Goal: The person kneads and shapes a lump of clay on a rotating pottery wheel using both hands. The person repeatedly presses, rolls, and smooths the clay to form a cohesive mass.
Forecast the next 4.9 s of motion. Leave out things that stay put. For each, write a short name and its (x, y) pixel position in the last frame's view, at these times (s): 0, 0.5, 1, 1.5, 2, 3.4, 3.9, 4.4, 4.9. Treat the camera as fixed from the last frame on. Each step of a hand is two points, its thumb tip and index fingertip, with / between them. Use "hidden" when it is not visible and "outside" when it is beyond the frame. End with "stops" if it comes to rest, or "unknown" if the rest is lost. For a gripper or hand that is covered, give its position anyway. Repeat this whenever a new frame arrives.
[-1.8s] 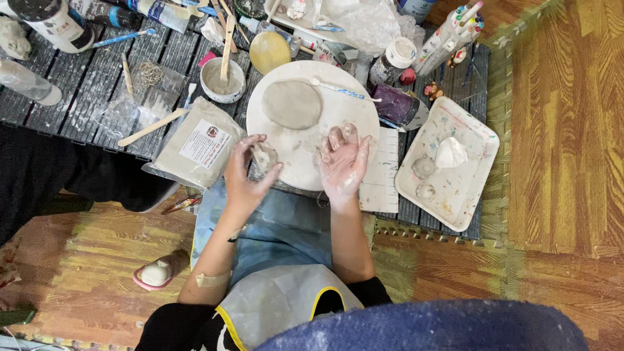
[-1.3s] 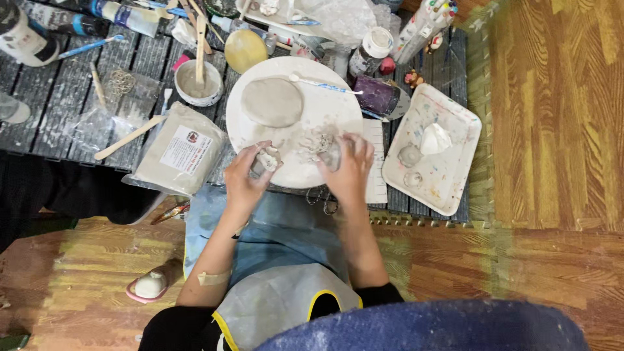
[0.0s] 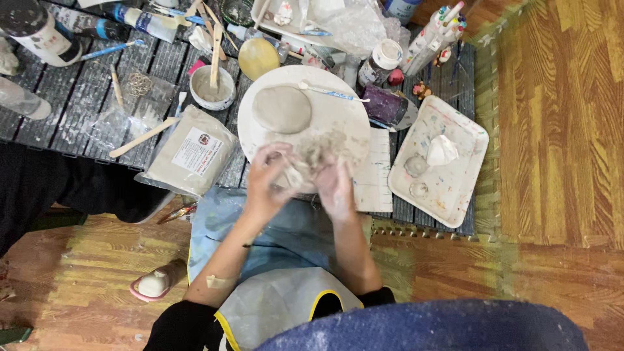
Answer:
rough lump of grey clay: (293, 175) (308, 184) (299, 184) (294, 173) (273, 174) (271, 159) (276, 170) (280, 174) (283, 172)
small smooth piece of grey clay: hidden hidden hidden hidden hidden (336, 161) (293, 183) (311, 173) (328, 163)
left hand: (303, 183)/(297, 155) (308, 197)/(305, 168) (292, 194)/(290, 167) (294, 195)/(285, 158) (279, 189)/(272, 163) (276, 172)/(263, 149) (280, 188)/(273, 154) (283, 186)/(275, 166) (282, 186)/(271, 152)
right hand: (340, 157)/(318, 152) (310, 214)/(304, 163) (288, 196)/(300, 162) (289, 180)/(296, 156) (284, 181)/(289, 156) (323, 171)/(326, 146) (274, 184)/(282, 155) (275, 181)/(282, 162) (310, 179)/(324, 137)

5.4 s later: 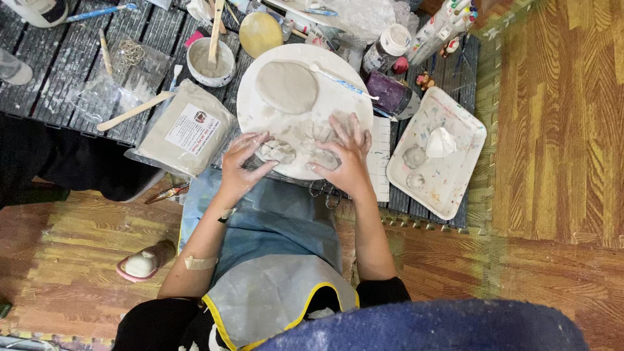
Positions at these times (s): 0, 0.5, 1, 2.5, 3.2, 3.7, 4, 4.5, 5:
rough lump of grey clay: (277, 151) (276, 148) (275, 143) (284, 163) (279, 153) (276, 147) stops
small smooth piece of grey clay: (326, 158) (322, 144) (321, 146) (304, 170) (335, 147) (332, 150) (336, 155) hidden hidden
left hand: (275, 163)/(266, 134) (274, 161)/(265, 134) (274, 153)/(266, 129) (280, 174)/(277, 154) (274, 165)/(270, 144) (272, 158)/(265, 137) stops
right hand: (310, 169)/(316, 149) (309, 155)/(316, 130) (315, 149)/(309, 138) (288, 181)/(298, 151) (319, 156)/(328, 130) (317, 159)/(323, 141) (326, 154)/(323, 147) (327, 146)/(319, 132) (324, 146)/(307, 148)

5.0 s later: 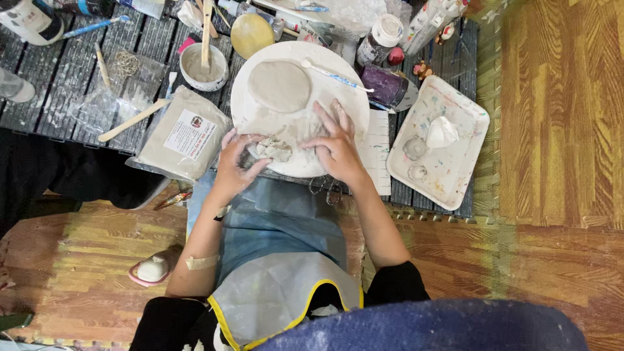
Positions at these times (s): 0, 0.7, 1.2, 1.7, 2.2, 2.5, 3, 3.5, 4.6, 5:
rough lump of grey clay: (272, 149) (272, 150) (271, 149) (271, 148) (271, 155) (272, 160) (274, 158) (284, 151) (310, 131) (309, 136)
left hand: (270, 161)/(260, 141) (268, 161)/(260, 139) (268, 163)/(259, 141) (266, 162)/(258, 141) (266, 168)/(259, 147) (272, 170)/(261, 147) (273, 164)/(261, 147) (284, 169)/(270, 150) (312, 147)/(305, 119) (313, 149)/(305, 128)
right hand: (323, 147)/(305, 150) (331, 148)/(314, 144) (358, 153)/(346, 158) (330, 150)/(312, 137) (295, 175)/(297, 143) (283, 169)/(286, 143) (286, 162)/(287, 144) (279, 149)/(284, 126) (321, 134)/(321, 105) (323, 126)/(314, 121)

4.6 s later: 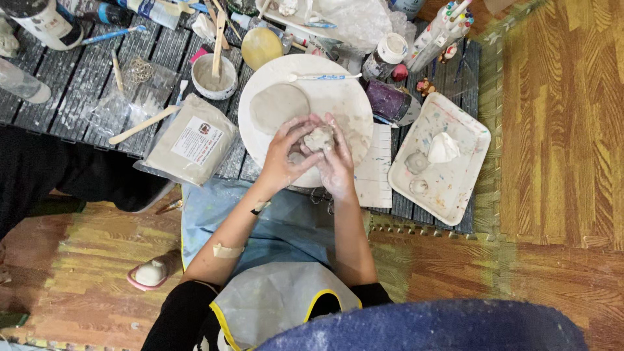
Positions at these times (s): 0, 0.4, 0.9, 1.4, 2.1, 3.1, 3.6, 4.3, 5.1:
rough lump of grey clay: (317, 140) (315, 145) (312, 134) (325, 148) (320, 146) (348, 136) (339, 138) (334, 136) (320, 141)
left hand: (318, 156)/(312, 128) (319, 157)/(312, 137) (303, 143)/(302, 128) (316, 163)/(311, 132) (313, 160)/(314, 134) (299, 149)/(256, 94) (312, 131)/(274, 80) (317, 126)/(311, 92) (311, 153)/(311, 134)
right hand: (327, 143)/(328, 115) (329, 136)/(321, 131) (307, 150)/(326, 117) (345, 144)/(327, 131) (320, 153)/(325, 133) (349, 146)/(362, 128) (345, 144)/(346, 130) (337, 143)/(345, 126) (335, 144)/(342, 123)

